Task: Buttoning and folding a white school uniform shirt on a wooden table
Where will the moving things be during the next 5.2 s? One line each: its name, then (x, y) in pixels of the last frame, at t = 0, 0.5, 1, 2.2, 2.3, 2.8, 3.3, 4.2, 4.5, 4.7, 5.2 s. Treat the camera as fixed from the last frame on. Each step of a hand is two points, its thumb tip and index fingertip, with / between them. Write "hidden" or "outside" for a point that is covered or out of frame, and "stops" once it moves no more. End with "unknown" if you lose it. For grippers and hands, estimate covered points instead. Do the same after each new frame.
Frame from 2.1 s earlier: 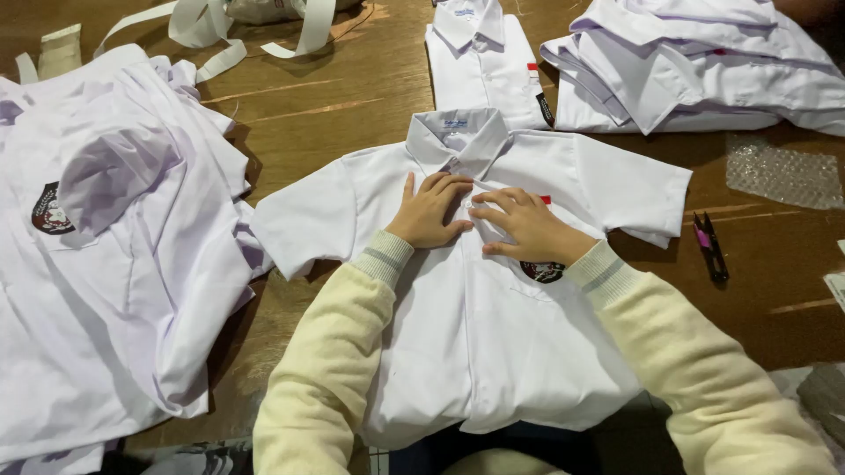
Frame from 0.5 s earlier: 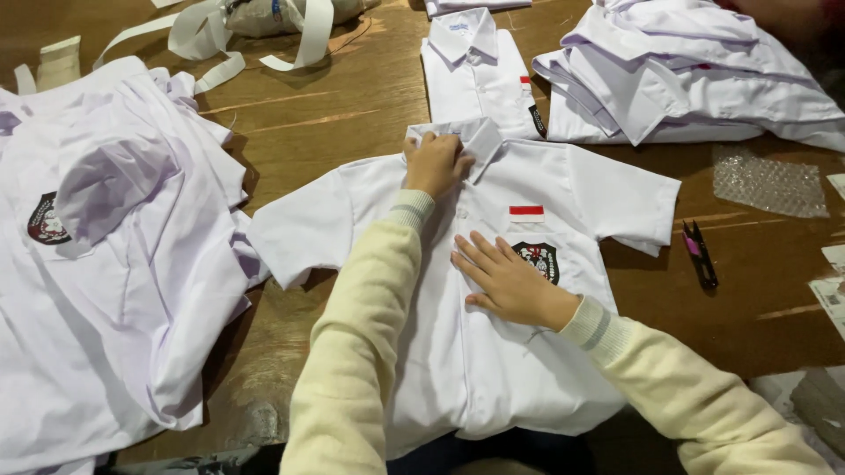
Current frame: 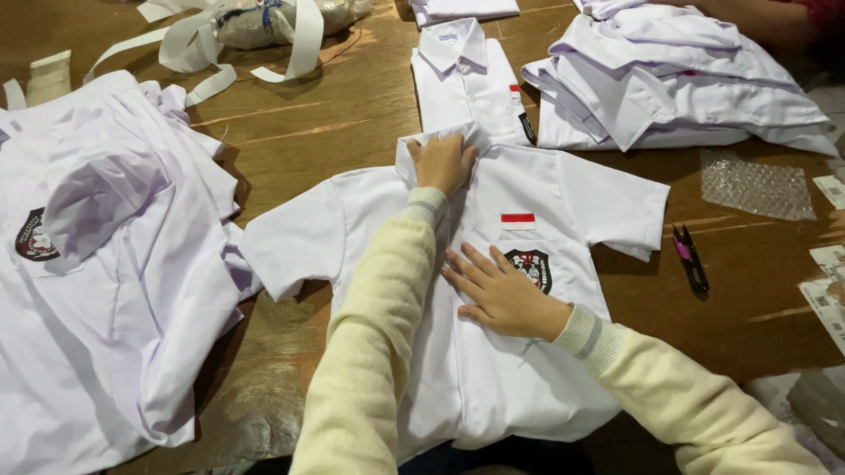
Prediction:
left hand: (475, 148)/(462, 149) (475, 149)/(460, 151) (476, 150)/(460, 150) (441, 193)/(437, 168) (444, 188)/(436, 168) (442, 185)/(428, 180) (443, 188)/(428, 189) (444, 181)/(434, 179) (442, 180)/(433, 180) stops
right hand: (455, 312)/(441, 269) (453, 309)/(444, 265) (447, 308)/(440, 257) (444, 248)/(442, 210) (443, 247)/(442, 211) (442, 250)/(443, 211) (443, 251)/(442, 214) (445, 252)/(440, 213) (446, 252)/(442, 212) (445, 253)/(441, 213) (453, 216)/(442, 201)

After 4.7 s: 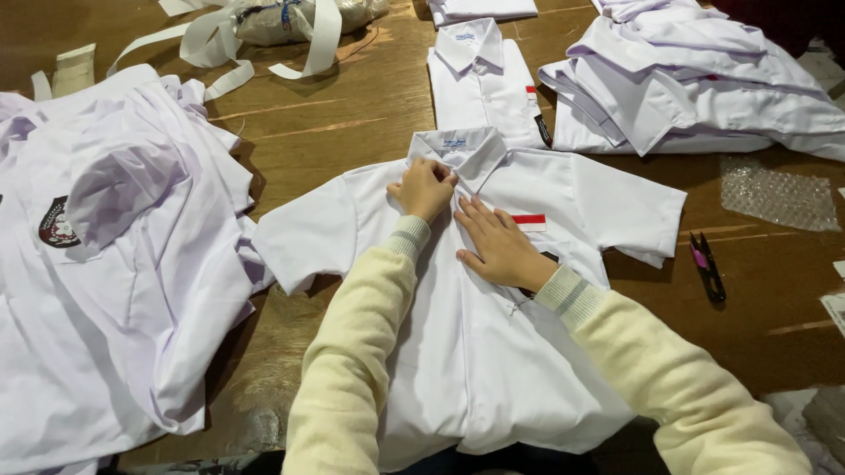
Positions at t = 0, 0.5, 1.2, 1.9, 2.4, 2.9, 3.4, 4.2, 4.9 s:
white short-sleeved school shirt: (462, 292) (462, 287) (464, 289) (463, 294) (469, 282) (454, 276) (456, 278) (470, 278) (470, 276)
left hand: (457, 178)/(448, 179) (456, 175)/(445, 176) (456, 176)/(450, 177) (374, 182)/(360, 171) (364, 124)/(353, 120) (435, 236)/(433, 223) (444, 258)/(442, 248) (466, 247)/(456, 243) (462, 246)/(459, 243)
right hand: (456, 254)/(453, 214) (466, 217)/(455, 201) (468, 226)/(457, 197) (551, 175)/(558, 154) (595, 115)/(604, 117) (467, 224)/(475, 220) (450, 255)/(465, 246) (478, 243)/(478, 236) (467, 247)/(468, 240)

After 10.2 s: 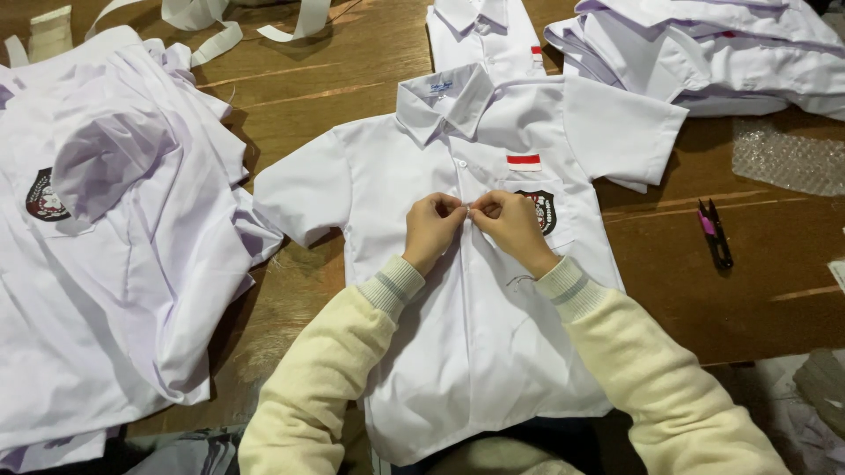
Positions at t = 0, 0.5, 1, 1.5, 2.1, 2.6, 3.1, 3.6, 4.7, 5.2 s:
left hand: (463, 211)/(460, 206) (464, 210)/(460, 206) (464, 211)/(460, 206) (462, 212)/(459, 207) (465, 212)/(462, 207) (465, 213)/(462, 207) (464, 214)/(461, 208) (467, 217)/(452, 196) (462, 164)/(458, 158) (393, 113)/(391, 104)
right hand: (473, 214)/(474, 208) (472, 215)/(474, 209) (476, 210)/(475, 205) (473, 213)/(473, 208) (472, 221)/(472, 206) (474, 220)/(472, 208) (474, 213)/(472, 206) (475, 210)/(473, 204) (483, 420)/(502, 407) (625, 373)/(655, 380)

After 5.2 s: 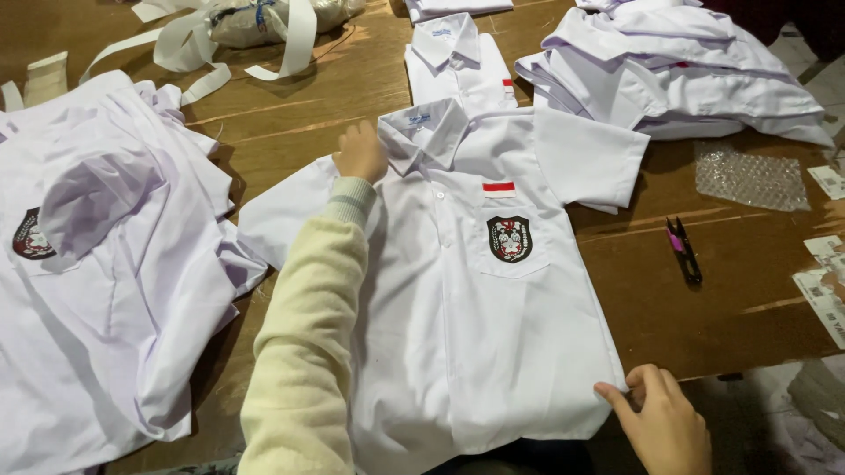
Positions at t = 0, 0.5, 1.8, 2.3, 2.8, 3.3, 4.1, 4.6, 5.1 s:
white short-sleeved school shirt: (445, 274) (452, 279) (451, 238) (442, 240) (447, 243) (451, 245) (456, 239) stops
left hand: (371, 143)/(370, 134) (365, 150)/(359, 143) (277, 72)/(252, 59) (373, 178)/(368, 153) (433, 292)/(422, 249) (468, 432)/(488, 373) (452, 241)/(446, 237) stops
right hand: (602, 387)/(631, 393) (642, 392)/(647, 396) (576, 43)/(597, 31) (489, 152)/(492, 129) (442, 249)/(455, 240) (473, 225)/(468, 223) (456, 234)/(465, 229) (459, 230)/(462, 225) (458, 232)/(455, 227)

